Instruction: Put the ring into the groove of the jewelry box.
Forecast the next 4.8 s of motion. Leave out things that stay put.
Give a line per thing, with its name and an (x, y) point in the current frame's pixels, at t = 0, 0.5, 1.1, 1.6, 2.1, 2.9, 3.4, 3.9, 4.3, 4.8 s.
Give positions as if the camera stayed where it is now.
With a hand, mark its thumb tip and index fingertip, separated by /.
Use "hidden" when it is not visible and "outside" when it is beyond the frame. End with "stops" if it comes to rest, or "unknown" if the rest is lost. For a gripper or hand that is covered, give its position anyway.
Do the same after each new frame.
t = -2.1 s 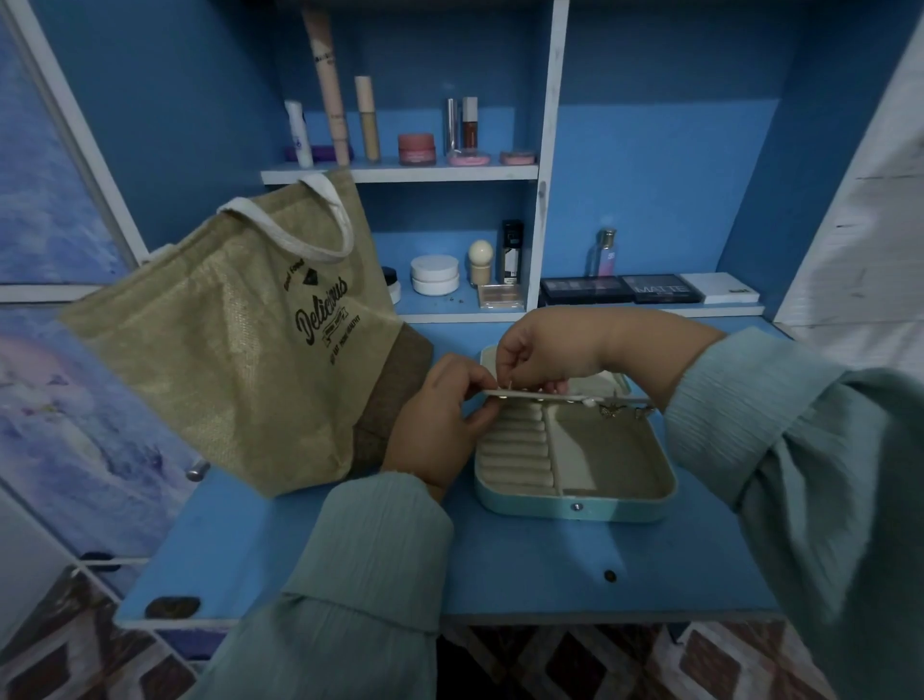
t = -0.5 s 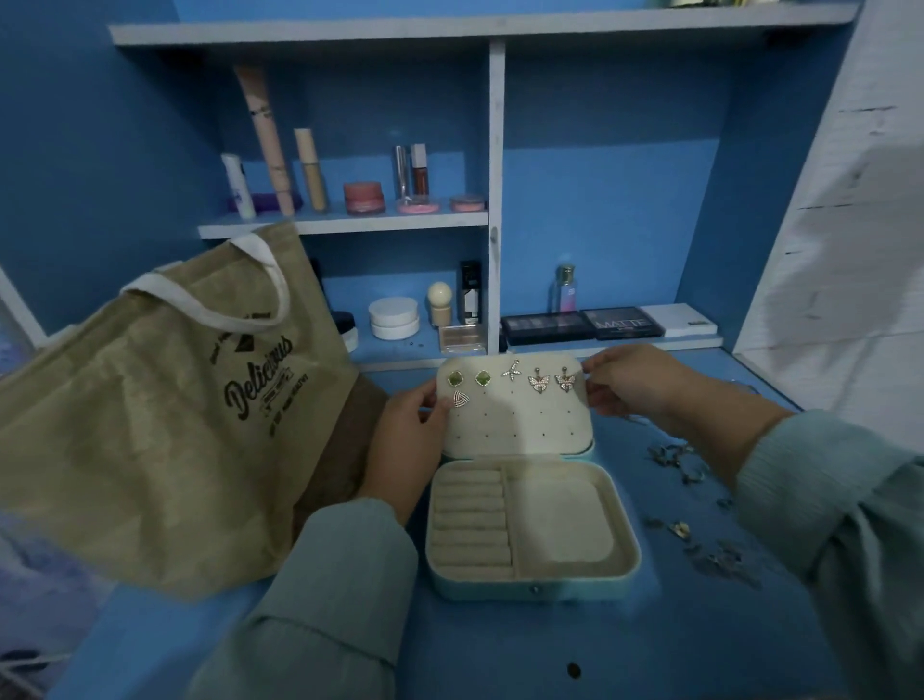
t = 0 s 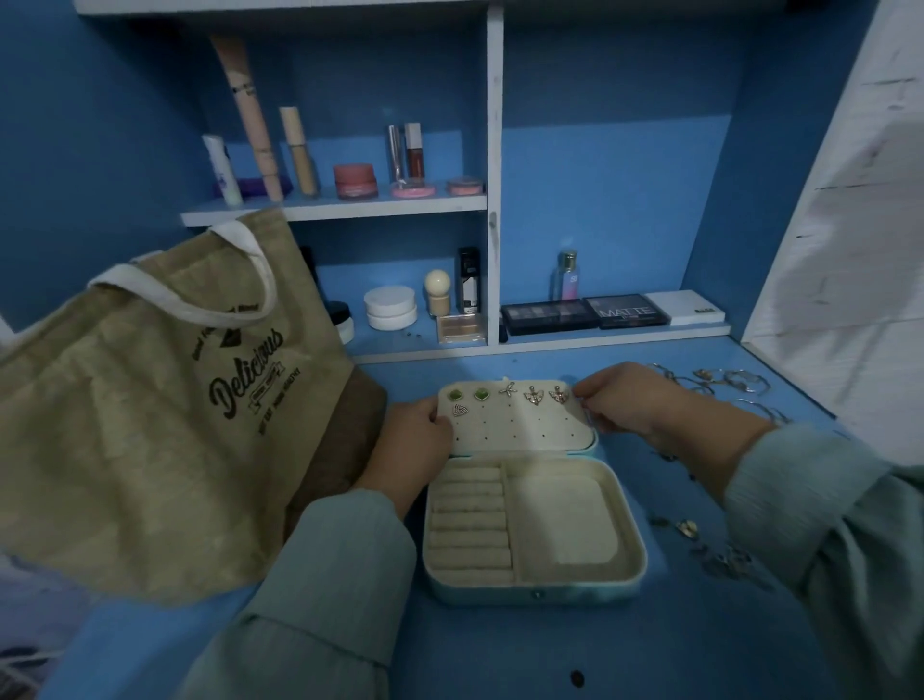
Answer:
heart-shaped stud earring: (689, 528) (689, 528) (689, 528) (692, 490) (686, 480) (620, 434) (507, 418) (480, 416) (474, 409) (471, 413)
left hand: (436, 416)/(451, 431) (521, 437)/(513, 407) (695, 516)/(694, 496) (695, 480)/(688, 484) (699, 477)/(699, 467) (624, 430)/(632, 433) (505, 408)/(507, 415) (474, 403)/(475, 407) (473, 403)/(469, 408) (473, 408)/(469, 413)
right hand: (593, 404)/(574, 399) (651, 449)/(635, 455) (732, 524)/(708, 510) (759, 511)/(733, 498) (704, 475)/(687, 464) (657, 410)/(660, 425) (561, 384)/(557, 392) (509, 379)/(507, 388) (508, 366)/(500, 376) (499, 370)/(497, 380)

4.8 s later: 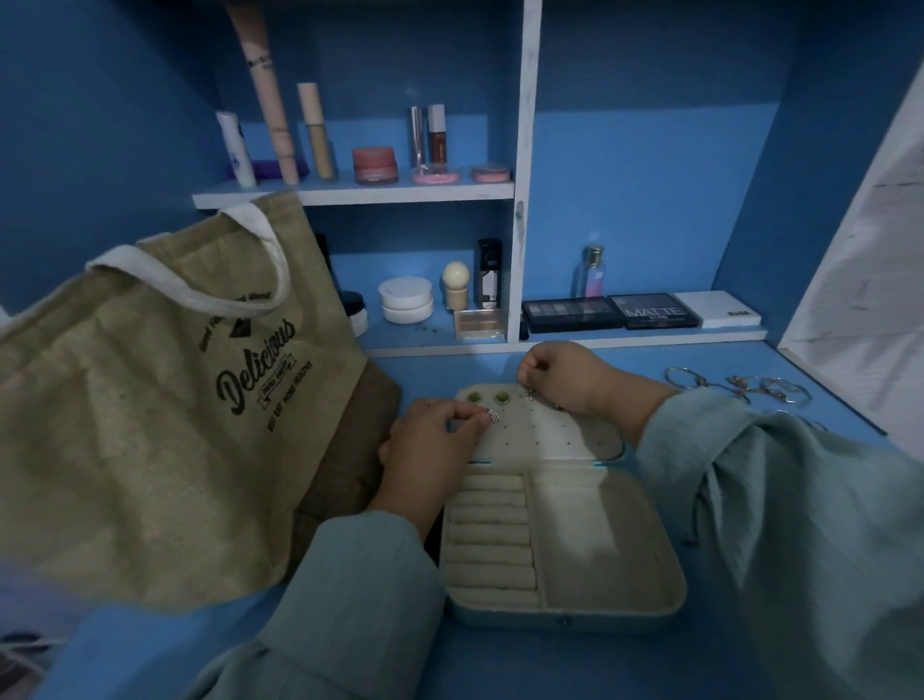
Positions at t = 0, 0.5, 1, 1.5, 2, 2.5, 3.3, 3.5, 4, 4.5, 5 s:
cream earring panel of the jewelry box: (525, 427) (531, 413) (541, 406) (541, 406) (549, 410) (563, 488) (562, 494) (562, 495) (564, 504) (563, 496) (554, 468)
heart-shaped stud earring: (492, 416) (498, 413) (515, 398) (514, 394) (515, 405) hidden hidden hidden hidden hidden hidden
left hand: (494, 410)/(491, 416) (501, 407)/(497, 406) (516, 391)/(511, 394) (510, 390)/(501, 394) (514, 386)/(464, 343) (507, 469)/(474, 473) (501, 474)/(465, 473) (499, 473)/(464, 473) (506, 481)/(471, 476) (501, 476)/(465, 476) (513, 455)/(470, 458)
right hand: (521, 370)/(519, 380) (524, 346)/(522, 359) (534, 331)/(532, 341) (533, 331)/(534, 342) (543, 325)/(545, 340) (528, 427)/(526, 448) (518, 452)/(512, 469) (513, 459)/(509, 469) (521, 461)/(509, 473) (512, 466)/(512, 475) (512, 438)/(506, 446)

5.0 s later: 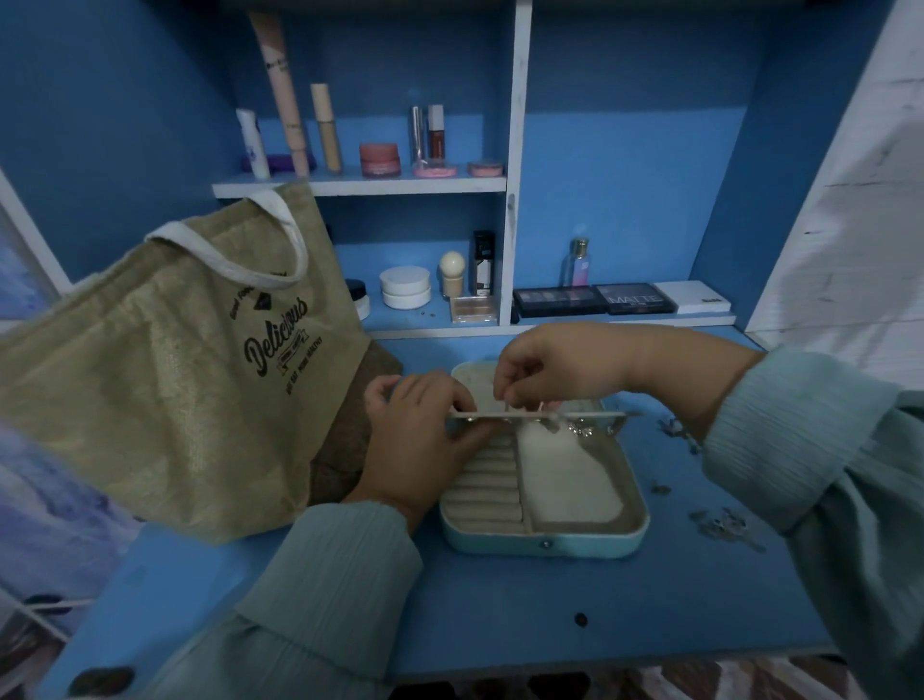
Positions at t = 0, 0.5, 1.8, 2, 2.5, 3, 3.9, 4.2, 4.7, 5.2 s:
cream earring panel of the jewelry box: (537, 417) (529, 369) (520, 394) stops
heart-shaped stud earring: hidden (502, 364) (498, 383) stops
silver flower stud earring: hidden hidden hidden hidden hidden (769, 500) (788, 477) (798, 475) (827, 511) (834, 511)
left hand: (503, 411)/(466, 413) (502, 356)/(468, 333) (628, 434)/(620, 415) (674, 458)/(669, 442) (684, 471)/(671, 471) (692, 463)/(688, 466) (690, 464)/(686, 467) (689, 463)/(685, 465) (716, 485)/(710, 480) (714, 485)/(706, 493)
right hand: (502, 396)/(497, 402) (596, 305)/(590, 341) (703, 466)/(690, 462) (753, 497)/(728, 487) (784, 525)/(756, 500) (801, 509)/(789, 485) (797, 470)/(796, 476) (814, 471)/(802, 468) (837, 502)/(829, 503) (836, 501)/(828, 502)

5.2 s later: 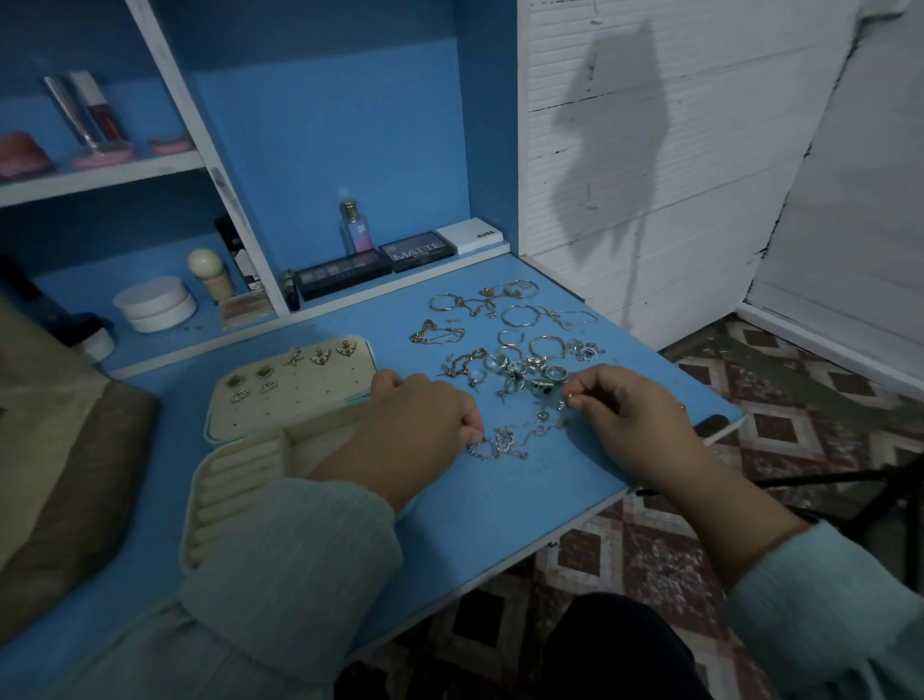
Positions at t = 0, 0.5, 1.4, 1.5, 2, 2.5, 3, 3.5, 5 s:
silver flower stud earring: (569, 400) (570, 392) (575, 390) (574, 390) (574, 391) (575, 391) (572, 396) (558, 396) (309, 350)
left hand: (483, 412)/(483, 420) (531, 421)/(548, 410) (557, 410)/(558, 402) (553, 405)/(557, 393) (559, 404)/(560, 400) (548, 397)/(552, 398) (534, 387)/(531, 395) (465, 403)/(469, 402) (241, 382)/(245, 393)
right hand: (570, 390)/(561, 394) (578, 383)/(571, 388) (585, 379)/(579, 382) (585, 381)/(578, 382) (584, 381)/(577, 384) (583, 383)/(576, 385) (575, 392)/(574, 393) (559, 396)/(559, 394) (314, 339)/(303, 348)

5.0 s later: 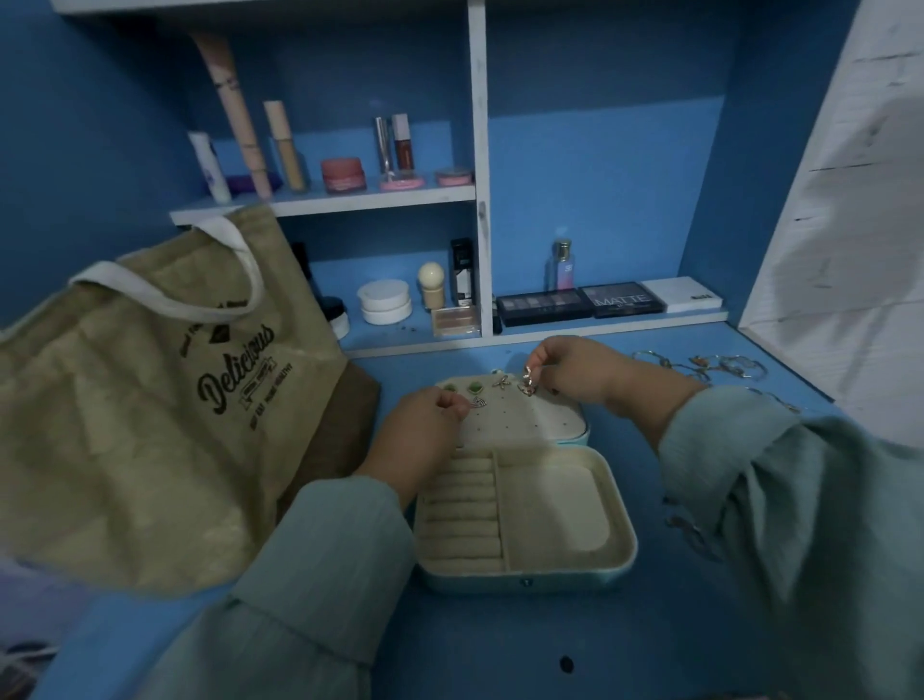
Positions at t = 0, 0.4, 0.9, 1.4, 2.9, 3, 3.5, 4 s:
cream earring panel of the jewelry box: (510, 411) (510, 411) (511, 389) (508, 394) (511, 422) (514, 431) (513, 442) (512, 441)
silver flower stud earring: (528, 381) (523, 375) (524, 378) (504, 387) (513, 424) (517, 432) (521, 444) (518, 446)
left hand: (465, 396)/(465, 406) (458, 394)/(461, 402) (484, 362)/(491, 363) (471, 369)/(481, 372) (480, 364)/(491, 368) (497, 376)/(505, 377) (519, 419)/(535, 410) (525, 414)/(542, 414)
right hand: (534, 372)/(527, 379) (527, 368)/(520, 373) (527, 382)/(521, 376) (514, 385)/(507, 368) (520, 426)/(563, 352) (520, 437)/(566, 367) (523, 444)/(575, 383) (524, 446)/(573, 383)

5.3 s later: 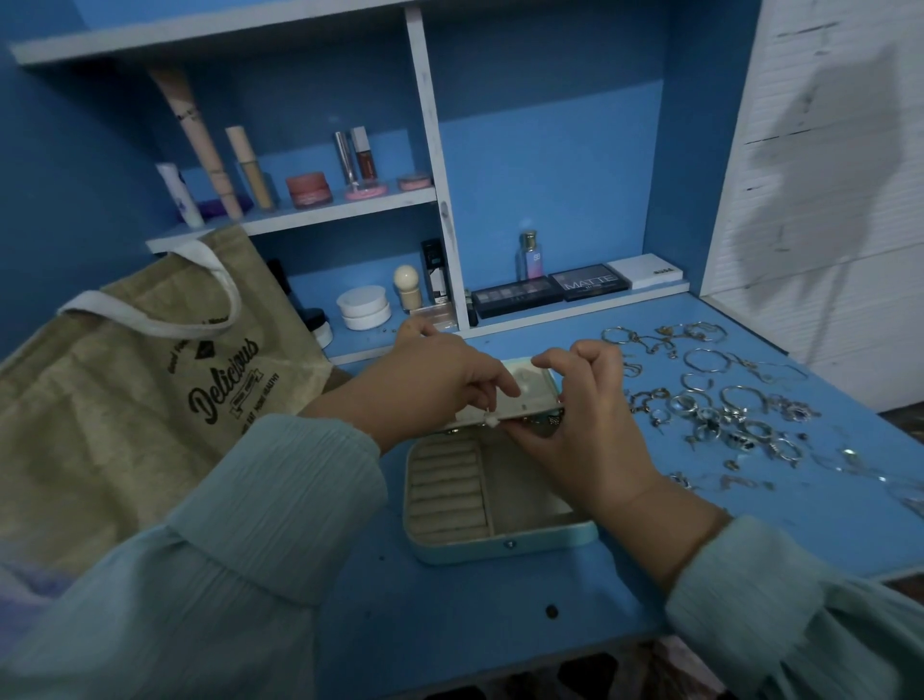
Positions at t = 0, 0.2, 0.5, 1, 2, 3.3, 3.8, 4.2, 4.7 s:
cream earring panel of the jewelry box: (487, 416) (487, 416) (487, 416) (486, 416) (487, 419) (481, 398) (481, 371) (482, 369) (486, 394)
silver flower stud earring: (492, 420) (493, 421) (493, 420) (492, 420) (493, 419) (487, 392) (477, 365) (478, 364) (484, 393)
left hand: (495, 386)/(521, 379) (495, 386)/(523, 379) (497, 385)/(526, 379) (496, 396)/(527, 386) (495, 399)/(490, 403) (465, 378)/(476, 373) (433, 326)/(431, 308) (479, 366)/(431, 312) (476, 391)/(435, 375)
right hand: (501, 422)/(537, 356) (501, 423)/(537, 356) (502, 422)/(539, 355) (502, 420)/(538, 354) (501, 421)/(537, 356) (496, 395)/(530, 329) (513, 358)/(529, 324) (477, 357)/(503, 308) (499, 336)/(494, 373)

